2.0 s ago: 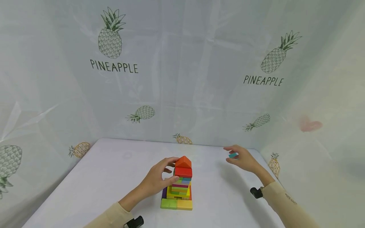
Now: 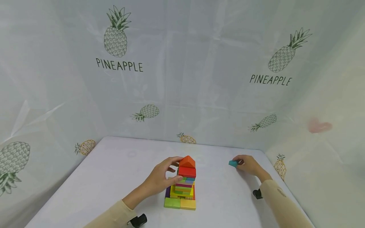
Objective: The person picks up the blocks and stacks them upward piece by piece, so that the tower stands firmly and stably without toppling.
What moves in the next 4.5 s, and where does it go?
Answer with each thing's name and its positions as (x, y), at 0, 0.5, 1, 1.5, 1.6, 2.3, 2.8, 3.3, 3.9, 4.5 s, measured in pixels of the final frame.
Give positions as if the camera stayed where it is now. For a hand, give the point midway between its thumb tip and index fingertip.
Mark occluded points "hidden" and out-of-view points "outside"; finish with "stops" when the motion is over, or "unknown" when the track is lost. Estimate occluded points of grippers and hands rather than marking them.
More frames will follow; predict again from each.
teal triangular block: (233, 163) (224, 163) (209, 163) (195, 167) (194, 168) (191, 170) (190, 169) (188, 168) stops
right hand: (238, 167) (228, 165) (213, 165) (199, 171) (199, 171) (194, 174) (193, 169) (191, 169) stops

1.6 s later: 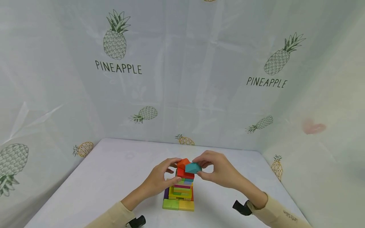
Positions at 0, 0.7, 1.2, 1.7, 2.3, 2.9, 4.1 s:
teal triangular block: (193, 168) (189, 170) (189, 170) (187, 169) stops
right hand: (197, 171) (192, 174) (191, 170) (189, 170) (188, 170) (188, 170) (188, 173)

